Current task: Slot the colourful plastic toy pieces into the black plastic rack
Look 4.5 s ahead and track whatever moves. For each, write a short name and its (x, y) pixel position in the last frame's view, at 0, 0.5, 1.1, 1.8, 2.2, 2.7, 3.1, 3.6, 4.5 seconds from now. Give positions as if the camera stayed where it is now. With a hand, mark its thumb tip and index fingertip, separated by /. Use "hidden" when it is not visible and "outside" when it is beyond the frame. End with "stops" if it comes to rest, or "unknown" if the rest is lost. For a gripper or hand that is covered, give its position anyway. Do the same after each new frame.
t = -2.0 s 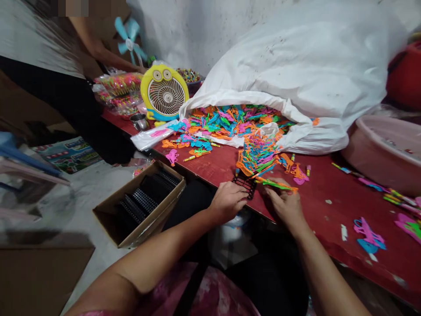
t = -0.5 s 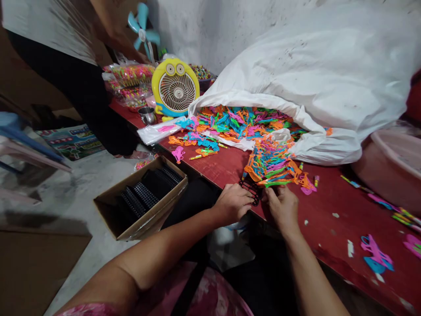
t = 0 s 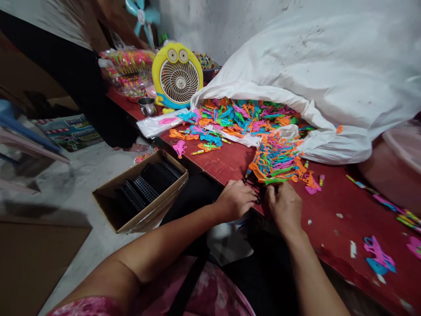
black plastic rack with colourful toys: (270, 167) (271, 168) (272, 168) (270, 168) (268, 167) (265, 168) (268, 159) (270, 164) (265, 154)
green and orange toy guns: (280, 180) (280, 186) (287, 187) (282, 186) (276, 185) (272, 183) (266, 179) hidden hidden
left hand: (256, 204)/(257, 201) (254, 205)/(256, 203) (254, 204)/(256, 202) (253, 203)/(252, 205) (250, 204)/(250, 205) (252, 205)/(253, 204) (278, 190)/(277, 179) (258, 170)/(249, 170) (251, 163)/(246, 163)
right hand: (270, 185)/(271, 188) (274, 187)/(276, 193) (275, 189)/(273, 199) (270, 188)/(270, 195) (268, 188)/(268, 194) (266, 186)/(264, 190) (264, 187)/(260, 187) (263, 189)/(259, 185) (252, 176)/(249, 171)

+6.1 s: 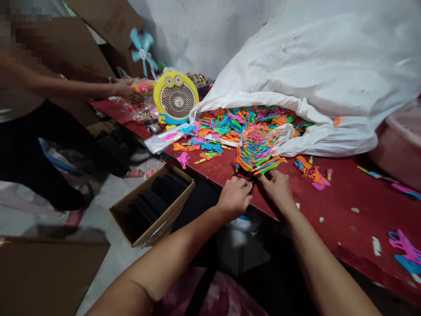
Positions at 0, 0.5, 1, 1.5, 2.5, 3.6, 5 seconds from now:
black plastic rack with colourful toys: (253, 156) (257, 159) (268, 166) (272, 172) (269, 171) (278, 162) (281, 166)
green and orange toy guns: (270, 166) (283, 176) (300, 185) (296, 200) (278, 190) hidden hidden
left hand: (252, 198)/(252, 188) (263, 203)/(261, 191) (259, 208)/(260, 202) (256, 211)/(261, 209) (258, 213)/(260, 208) (279, 187)/(276, 182) (273, 140)/(269, 143)
right hand: (259, 174)/(261, 179) (267, 178)/(271, 186) (275, 189)/(278, 192) (279, 200)/(277, 197) (271, 195)/(275, 200) (269, 189)/(266, 188) (266, 185)/(267, 184)

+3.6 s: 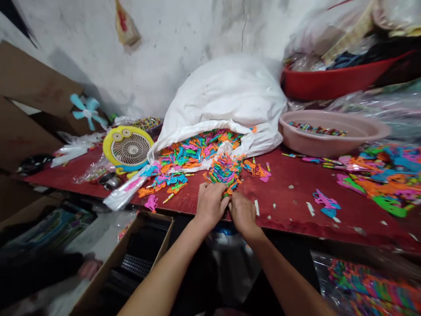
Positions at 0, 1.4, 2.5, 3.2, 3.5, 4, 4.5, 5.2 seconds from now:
black plastic rack with colourful toys: (225, 175) (227, 177) (250, 181) stops
orange toy gun with yellow tip: hidden hidden hidden hidden hidden hidden (323, 202) (280, 212)
left hand: (232, 195)/(228, 192) (212, 161)/(213, 162) (246, 204)/(246, 200) (247, 196)/(223, 168) (249, 193)/(229, 173) (253, 209)/(245, 190) (265, 220)/(263, 206) (257, 212)/(250, 197)
right hand: (232, 197)/(230, 197) (229, 194)/(230, 193) (262, 189)/(258, 187) (379, 194)/(386, 196) (375, 193)/(374, 189) (360, 181)/(363, 180) (343, 191)/(346, 198) (295, 207)/(293, 211)

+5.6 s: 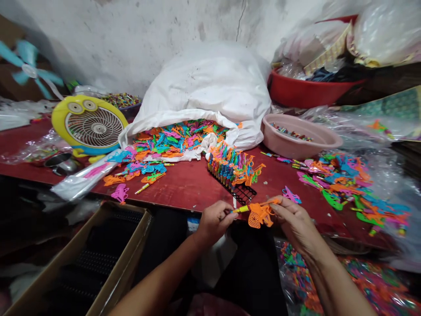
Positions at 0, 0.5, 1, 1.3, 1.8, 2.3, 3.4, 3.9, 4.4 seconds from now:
black plastic rack with colourful toys: (232, 174) (232, 174) (233, 174) (233, 174) (230, 177) (226, 180) (219, 176) stops
orange toy gun with yellow tip: (259, 212) (262, 208) (276, 189) (271, 191) (273, 193) (264, 184) (249, 175) hidden hidden
left hand: (236, 214)/(235, 211) (249, 225)/(244, 242) (221, 183)/(209, 168) (220, 177)/(208, 159) (218, 184)/(204, 165) (214, 197)/(202, 180) (253, 186)/(252, 172) (250, 174)/(247, 176) (247, 174)/(245, 177)
right hand: (270, 205)/(268, 206) (254, 218)/(248, 211) (261, 197)/(264, 197) (256, 200)/(261, 200) (256, 197)/(256, 202) (252, 190)/(253, 194) (244, 190)/(241, 191) (242, 191)/(243, 197) (242, 191)/(240, 195)

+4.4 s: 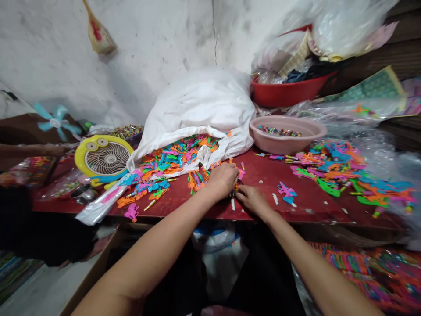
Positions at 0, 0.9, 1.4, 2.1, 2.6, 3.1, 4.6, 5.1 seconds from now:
black plastic rack with colourful toys: (212, 183) (212, 185) (212, 187) (216, 187) (211, 186) (207, 189) (197, 186) (197, 186)
left hand: (235, 175)/(235, 178) (218, 178)/(221, 181) (215, 183)/(218, 180) (228, 174)/(218, 165) (220, 175)/(217, 168) (217, 178)/(215, 170) (219, 230)/(216, 219) unknown
right hand: (237, 192)/(237, 197) (240, 198)/(234, 193) (234, 206)/(229, 204) (236, 207)/(229, 202) (233, 210)/(226, 203) (242, 212)/(233, 207) unknown

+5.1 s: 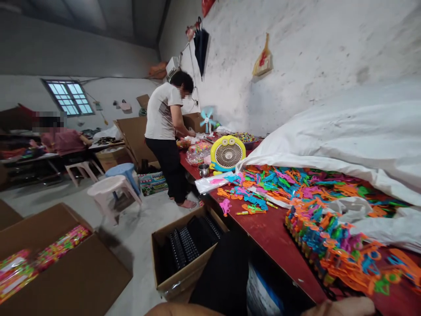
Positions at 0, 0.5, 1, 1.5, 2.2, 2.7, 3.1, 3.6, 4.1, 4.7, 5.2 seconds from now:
black plastic rack with colourful toys: (329, 250) (329, 250) (329, 250) (329, 250) (341, 259) (350, 265) (346, 261) (343, 259) (341, 258) (341, 254) (351, 255)
pink and orange toy guns: hidden outside outside outside outside outside (335, 293) (353, 298) (324, 280) (318, 266) hidden

